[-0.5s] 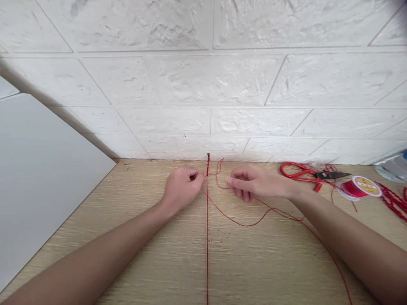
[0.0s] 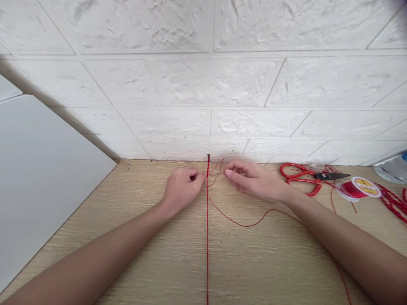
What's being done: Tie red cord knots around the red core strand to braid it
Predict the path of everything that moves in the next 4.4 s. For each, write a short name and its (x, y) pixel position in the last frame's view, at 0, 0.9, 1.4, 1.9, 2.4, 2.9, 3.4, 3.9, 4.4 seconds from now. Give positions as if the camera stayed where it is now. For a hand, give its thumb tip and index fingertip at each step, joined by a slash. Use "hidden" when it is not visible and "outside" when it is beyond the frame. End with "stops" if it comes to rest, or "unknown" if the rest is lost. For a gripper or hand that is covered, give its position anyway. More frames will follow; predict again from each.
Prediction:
red knotting cord: (214, 181) (216, 182) (216, 184) (215, 184) (214, 187) (215, 187) (206, 187) (200, 192) (200, 193)
left hand: (201, 175)/(193, 187) (200, 175)/(191, 186) (202, 175)/(194, 187) (203, 176)/(195, 188) (205, 185)/(205, 189) (207, 194)/(204, 196) (193, 157)/(189, 162) (168, 135)/(163, 137) (178, 174)/(179, 171)
right hand: (227, 172)/(229, 179) (255, 197)/(253, 200) (237, 203)/(228, 208) (238, 204)/(240, 208) (221, 209)/(223, 210) (218, 205)/(220, 208) (217, 204)/(220, 207) (218, 208)/(220, 209) (217, 207)/(218, 206)

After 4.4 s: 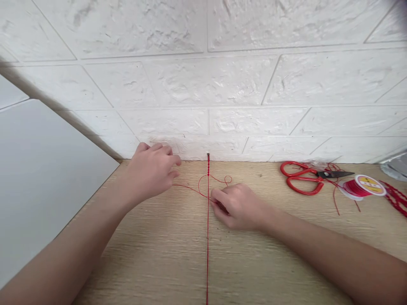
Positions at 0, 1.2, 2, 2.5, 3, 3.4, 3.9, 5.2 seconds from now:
red knotting cord: (200, 191) (200, 187) (201, 188) (202, 188) (205, 183) (207, 184) (208, 178) (207, 177)
left hand: (177, 173)/(178, 171) (163, 172)/(163, 168) (182, 180)/(182, 184) (177, 179)/(179, 184) unknown
right hand: (216, 206)/(217, 205) (216, 198)/(218, 196) (216, 194)/(218, 196) (217, 190)/(218, 193) (227, 190)/(221, 178) (217, 186)/(217, 187) (227, 181)/(229, 184) (212, 180)/(212, 176)

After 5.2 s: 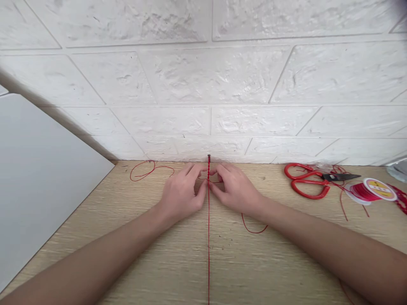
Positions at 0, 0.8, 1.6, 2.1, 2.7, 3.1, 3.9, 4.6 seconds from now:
red knotting cord: (209, 180) (209, 180) (210, 178) (210, 179) (210, 178) (210, 179) (210, 182) (211, 191)
left hand: (204, 183)/(208, 172) (202, 182)/(203, 186) (203, 182)/(199, 190) (203, 182)/(199, 192) (201, 183)/(200, 192) (204, 186)/(197, 194) (207, 194)/(199, 202) (208, 197)/(205, 202)
right hand: (213, 183)/(213, 179) (216, 183)/(219, 186) (216, 182)/(221, 188) (216, 182)/(220, 189) (216, 181)/(220, 188) (217, 182)/(222, 187) (213, 186)/(220, 194) (215, 195)/(216, 194)

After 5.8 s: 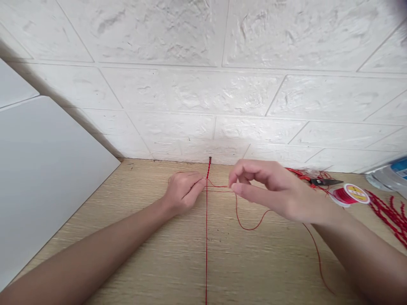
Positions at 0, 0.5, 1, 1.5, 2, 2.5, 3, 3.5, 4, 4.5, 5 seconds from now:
red knotting cord: (224, 189) (236, 206) (237, 211) (232, 210) (232, 210) (230, 210) (221, 188) (213, 186) (213, 186) (207, 191) (211, 203)
left hand: (204, 181)/(196, 195) (206, 181)/(196, 193) (206, 181)/(197, 192) (207, 182)/(198, 193) (207, 181)/(197, 192) (207, 181)/(197, 191) (208, 182)/(200, 193) (207, 188)/(206, 191) (208, 191)/(207, 193) (193, 157)/(190, 162) (204, 195)/(203, 193)

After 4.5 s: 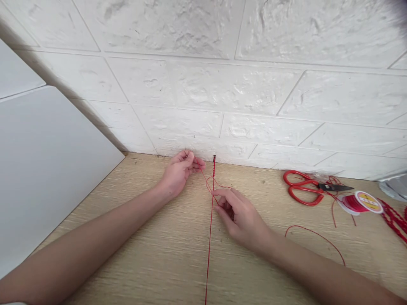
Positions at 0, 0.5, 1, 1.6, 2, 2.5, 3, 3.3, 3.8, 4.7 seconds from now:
red knotting cord: (211, 189) (214, 201) (213, 190) (210, 196) (209, 193) (208, 194) (208, 193) (209, 195) (211, 194) (213, 190)
left hand: (197, 154)/(194, 159) (207, 194)/(206, 192) (202, 155)/(199, 163) (204, 189)/(203, 186) (195, 178)/(191, 180) (191, 182)/(185, 180) (191, 180)/(189, 180) (191, 179)/(203, 172) (202, 189)/(200, 190) (205, 185)/(204, 186)
right hand: (220, 208)/(212, 197) (221, 209)/(213, 198) (221, 208)/(213, 197) (221, 209)/(212, 197) (221, 209)/(212, 198) (222, 204)/(221, 206) (224, 204)/(217, 194) (219, 204)/(219, 205) (222, 203)/(221, 205) (222, 197)/(222, 199)

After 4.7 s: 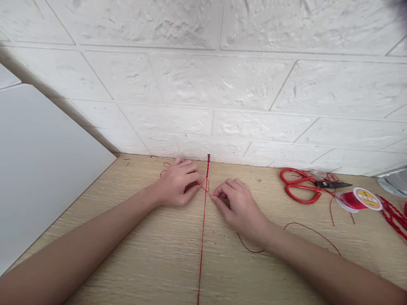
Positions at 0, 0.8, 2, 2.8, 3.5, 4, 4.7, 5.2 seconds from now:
red knotting cord: (207, 191) (209, 188) (211, 186) (206, 181) stops
left hand: (199, 186)/(198, 187) (202, 186)/(200, 184) (203, 180)/(211, 168) (199, 179)/(199, 181) (198, 179)/(196, 182) (201, 179)/(199, 182) (200, 178)/(196, 182) (200, 177)/(193, 184)
right hand: (216, 198)/(217, 201) (217, 196)/(217, 197) (220, 195)/(219, 183) (212, 185)/(214, 187) (214, 185)/(215, 186) (212, 184)/(215, 186) (213, 181)/(216, 184) (214, 181)/(218, 185)

